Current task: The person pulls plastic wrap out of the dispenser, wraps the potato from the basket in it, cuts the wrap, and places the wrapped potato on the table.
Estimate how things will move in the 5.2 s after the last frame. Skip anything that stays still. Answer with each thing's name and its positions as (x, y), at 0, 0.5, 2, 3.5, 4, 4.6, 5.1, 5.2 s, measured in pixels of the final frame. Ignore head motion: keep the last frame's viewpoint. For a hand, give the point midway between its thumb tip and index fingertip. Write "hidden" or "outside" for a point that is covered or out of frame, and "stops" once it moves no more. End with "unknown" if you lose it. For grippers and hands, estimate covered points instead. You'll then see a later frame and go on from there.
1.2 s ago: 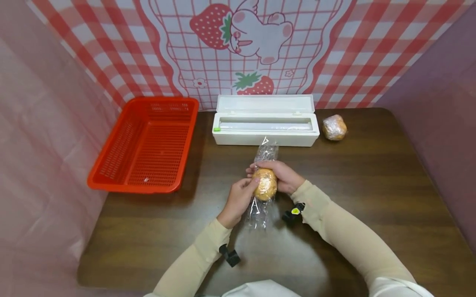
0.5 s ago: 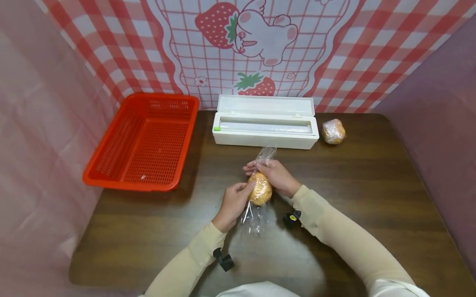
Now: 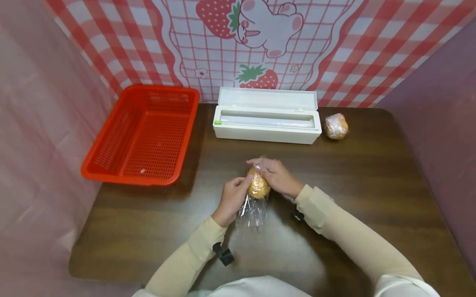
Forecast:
potato in clear plastic wrap: (258, 184) (259, 185) (257, 174) (264, 168) (261, 171) (262, 173) stops
left hand: (258, 178) (259, 177) (255, 173) (268, 177) (279, 191) (278, 186) (274, 187) (272, 186)
right hand: (256, 165) (258, 168) (264, 177) (270, 161) (266, 164) (268, 168) stops

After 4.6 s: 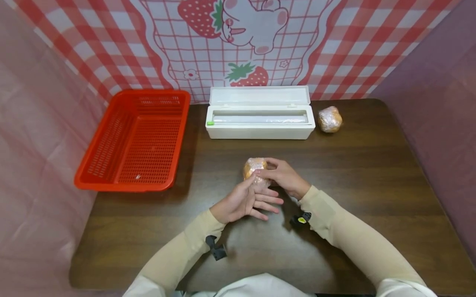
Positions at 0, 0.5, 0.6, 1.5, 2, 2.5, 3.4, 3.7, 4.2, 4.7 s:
potato in clear plastic wrap: (256, 172) (258, 171) (259, 172) (253, 177) (254, 182) (255, 182) (268, 169) (284, 157) (315, 135) hidden
left hand: (272, 184) (268, 185) (267, 185) (259, 169) (257, 173) (259, 174) (264, 161) (263, 162) (263, 170) (262, 179)
right hand: (262, 166) (265, 165) (264, 165) (265, 171) (260, 178) (262, 178) (276, 162) (293, 152) (325, 130) unknown

